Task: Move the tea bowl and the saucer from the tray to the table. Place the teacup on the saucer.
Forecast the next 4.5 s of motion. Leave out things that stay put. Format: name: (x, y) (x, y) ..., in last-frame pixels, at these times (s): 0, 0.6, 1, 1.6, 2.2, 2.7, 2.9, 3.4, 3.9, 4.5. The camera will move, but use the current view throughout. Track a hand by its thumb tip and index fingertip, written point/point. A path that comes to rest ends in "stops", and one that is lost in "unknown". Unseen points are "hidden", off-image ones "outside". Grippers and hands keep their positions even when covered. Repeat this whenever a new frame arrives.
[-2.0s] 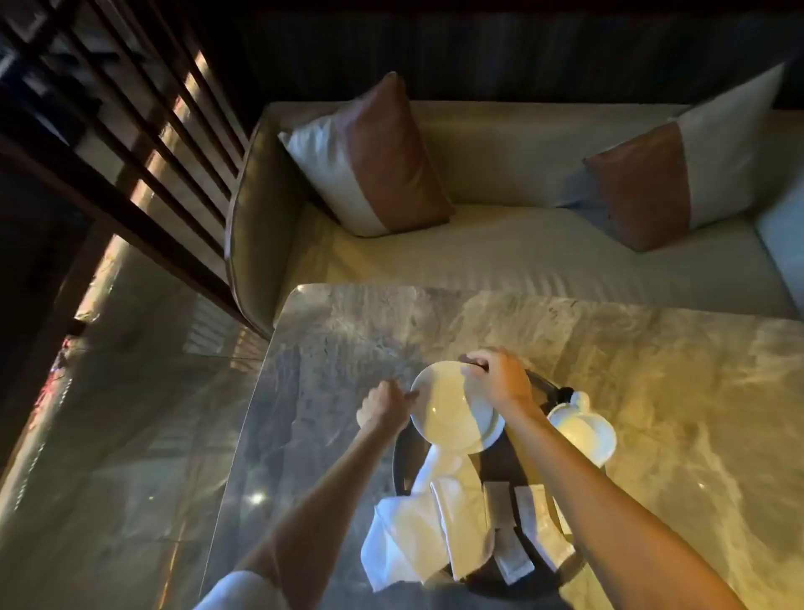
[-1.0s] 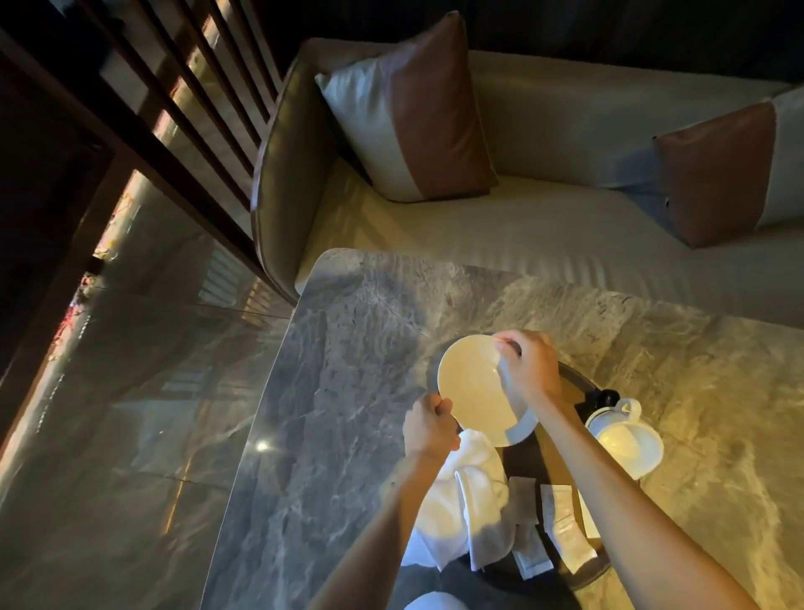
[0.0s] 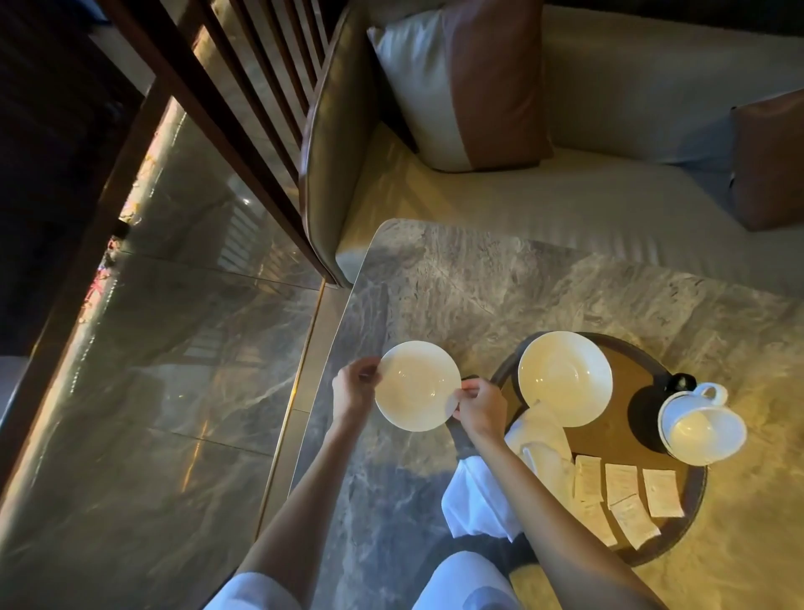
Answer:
large white saucer: (565, 377) (565, 377) (566, 379) (536, 329) (399, 497) (395, 505) stops
white teacup: (699, 426) (699, 426) (699, 426) (699, 426) (699, 426) (699, 426) (699, 426) (699, 426) (699, 426) (716, 433)
left hand: (376, 382)/(382, 367) (429, 349)/(427, 340) (525, 366)/(511, 362) (480, 329)/(478, 314) (349, 505)/(350, 484) (346, 510)/(348, 489) (345, 513)/(347, 494) (448, 459)/(447, 453) (694, 431)/(670, 411) (701, 426)/(691, 415)
right hand: (459, 394)/(458, 388) (545, 373)/(542, 373) (610, 390)/(611, 382) (591, 348)/(593, 334) (445, 508)/(450, 493) (442, 519)/(443, 506) (441, 521)/(443, 508) (586, 504)/(576, 498) (733, 442)/(740, 419) (757, 442)/(745, 417)

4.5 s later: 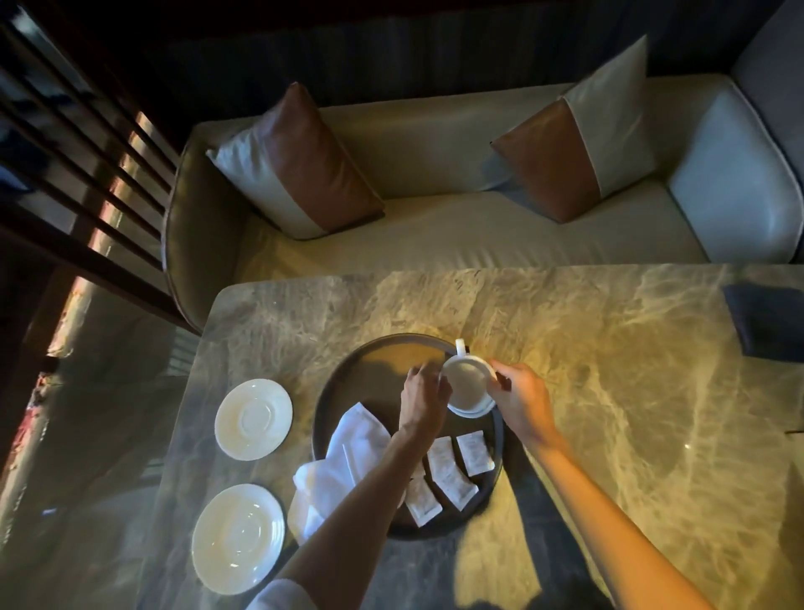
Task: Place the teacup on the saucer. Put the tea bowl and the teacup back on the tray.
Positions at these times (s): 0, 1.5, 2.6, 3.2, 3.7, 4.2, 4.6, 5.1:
white teacup: (466, 382) (252, 418) (248, 421) stops
black tea bowl with white inside: (470, 394) (470, 394) (470, 394) (470, 394) (470, 394) (470, 387) (452, 394) (287, 485)
left hand: (443, 379)/(442, 373) (226, 425)/(232, 409) (225, 429)/(231, 414) (221, 415)/(217, 409) (379, 383)/(383, 385) (450, 392)/(449, 373) (431, 401)/(433, 381) (265, 495)/(278, 459)
right hand: (487, 379)/(480, 363) (272, 417)/(281, 402) (264, 423)/(274, 406) (273, 414)/(279, 409) (493, 377)/(492, 378) (493, 388)/(489, 377) (474, 396)/(475, 382) (317, 491)/(320, 462)

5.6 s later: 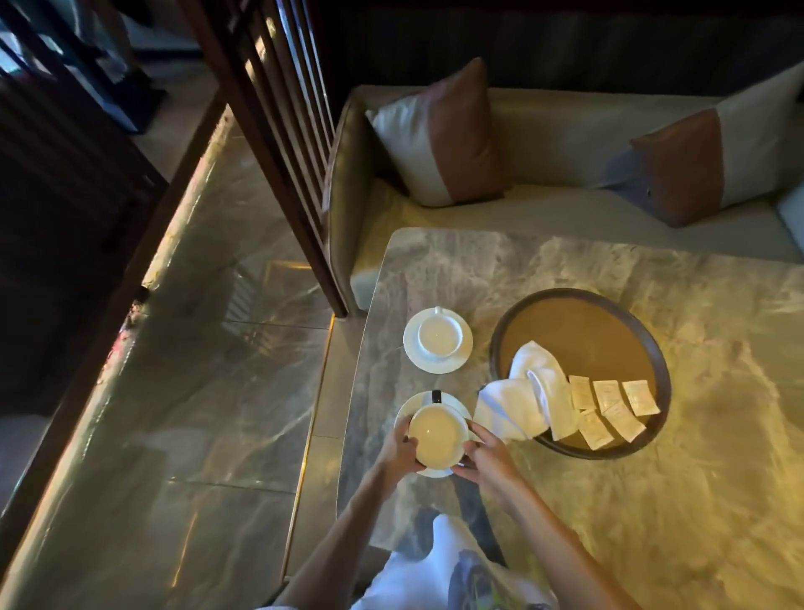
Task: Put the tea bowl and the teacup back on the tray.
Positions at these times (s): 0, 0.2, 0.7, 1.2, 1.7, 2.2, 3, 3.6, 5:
large white saucer: (435, 433) (435, 433) (435, 433) (435, 433) (435, 433) (435, 433) (433, 433) (439, 427) (612, 339)
black tea bowl with white inside: (437, 435) (434, 438) (435, 438) (437, 436) (435, 437) (437, 438) (436, 434) (443, 428) (616, 340)
left hand: (423, 444)/(416, 418) (421, 445)/(413, 422) (409, 446)/(416, 417) (412, 444)/(417, 417) (396, 422)/(397, 433) (408, 431)/(413, 424) (393, 449)/(401, 452) (409, 436)/(408, 437) (591, 343)/(585, 346)
right hand: (467, 448)/(459, 422) (464, 447)/(456, 424) (461, 445)/(454, 422) (463, 445)/(457, 422) (485, 430)/(477, 429) (464, 424)/(457, 415) (478, 431)/(476, 426) (481, 437)/(475, 425) (653, 357)/(643, 347)

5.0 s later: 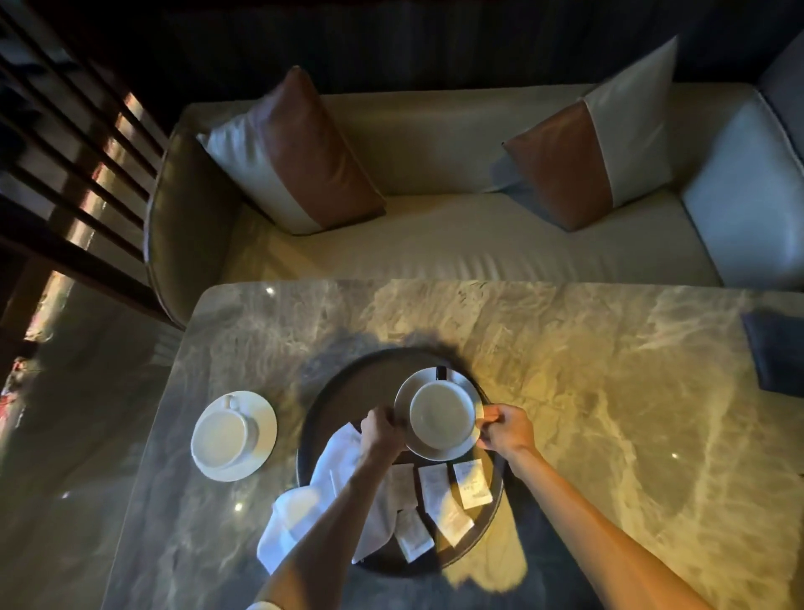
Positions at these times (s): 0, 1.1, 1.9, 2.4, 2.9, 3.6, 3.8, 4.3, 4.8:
left hand: (404, 428)/(404, 428) (402, 431)/(405, 421) (421, 412)/(413, 416) (421, 412)/(411, 419) (299, 408)/(306, 429) (192, 438)/(206, 432) (184, 441)/(196, 440) (193, 459)/(194, 463) (193, 460)/(195, 453)
right hand: (488, 430)/(475, 420) (482, 427)/(478, 419) (472, 418)/(474, 411) (476, 414)/(474, 411) (463, 412)/(450, 415) (240, 434)/(249, 426) (243, 428)/(248, 427) (267, 444)/(278, 430) (276, 448)/(268, 436)

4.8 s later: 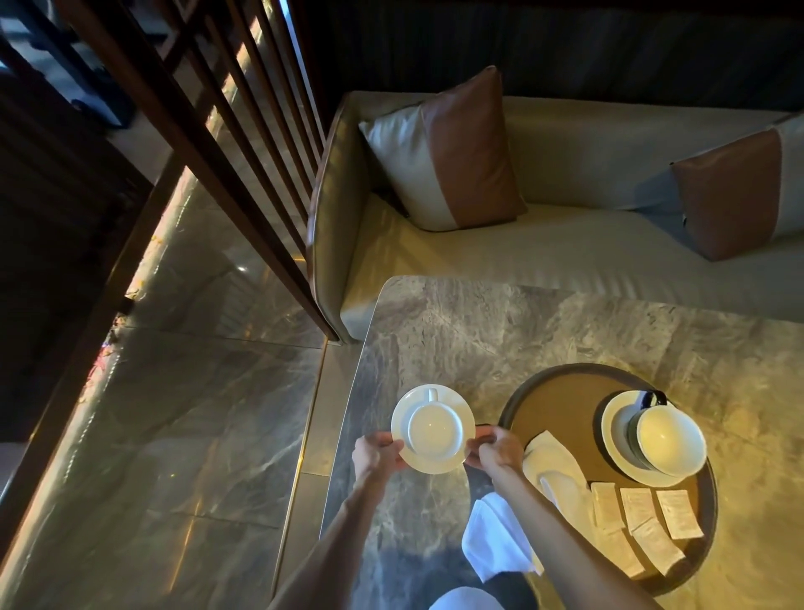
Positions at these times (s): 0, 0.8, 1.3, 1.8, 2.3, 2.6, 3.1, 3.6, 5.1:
small white saucer: (433, 429) (546, 417) (561, 422) (556, 425) stops
white teacup: (433, 430) (548, 419) (565, 423) stops
left hand: (400, 447)/(400, 440) (518, 433)/(519, 432) (530, 440)/(542, 433) (522, 448)/(535, 434) (522, 441)/(520, 429) (520, 439)/(519, 428) (517, 446)/(529, 445) (520, 447)/(527, 450) (528, 525)/(513, 492)
right hand: (474, 447)/(471, 435) (594, 448)/(590, 433) (604, 442)/(600, 432) (606, 448)/(604, 443) (598, 452)/(597, 448) (580, 457)/(588, 458) (581, 463)/(588, 455) (580, 464)/(595, 451) (559, 537)/(576, 516)

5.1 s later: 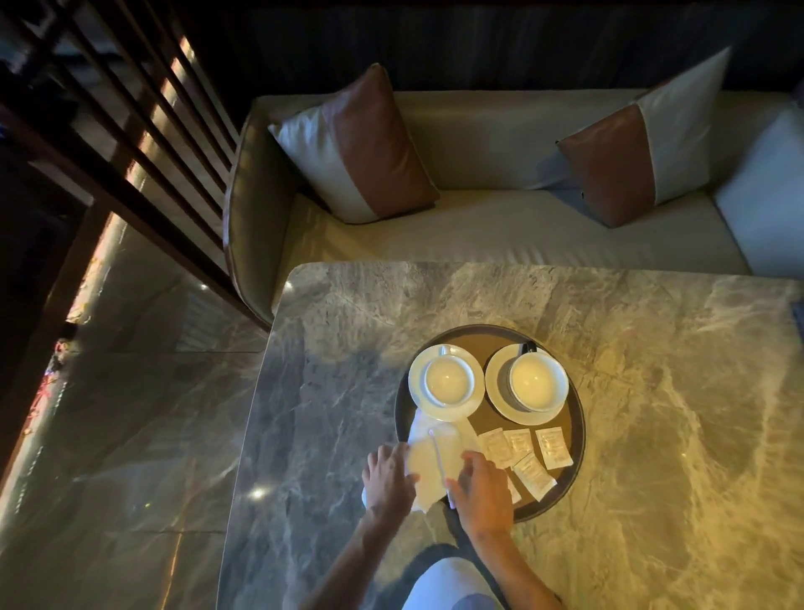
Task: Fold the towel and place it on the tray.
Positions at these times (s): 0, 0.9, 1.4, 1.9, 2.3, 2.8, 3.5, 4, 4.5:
white towel: (431, 462) (436, 513) (443, 490) (435, 492) (440, 494) (437, 502) (445, 518) outside outside
left hand: (414, 469)/(405, 443) (413, 569)/(417, 535) (416, 428)/(426, 438) (430, 415)/(439, 418) (431, 420)/(433, 418) (428, 422)/(441, 422) (430, 420)/(435, 423) (483, 536)/(505, 501) (697, 542)/(699, 544)
right hand: (442, 475)/(460, 456) (475, 525)/(471, 518) (470, 442)/(467, 447) (451, 443)/(452, 448) (454, 455)/(458, 458) (450, 485)/(456, 495) (469, 511)/(475, 521) (490, 571)/(488, 576) outside

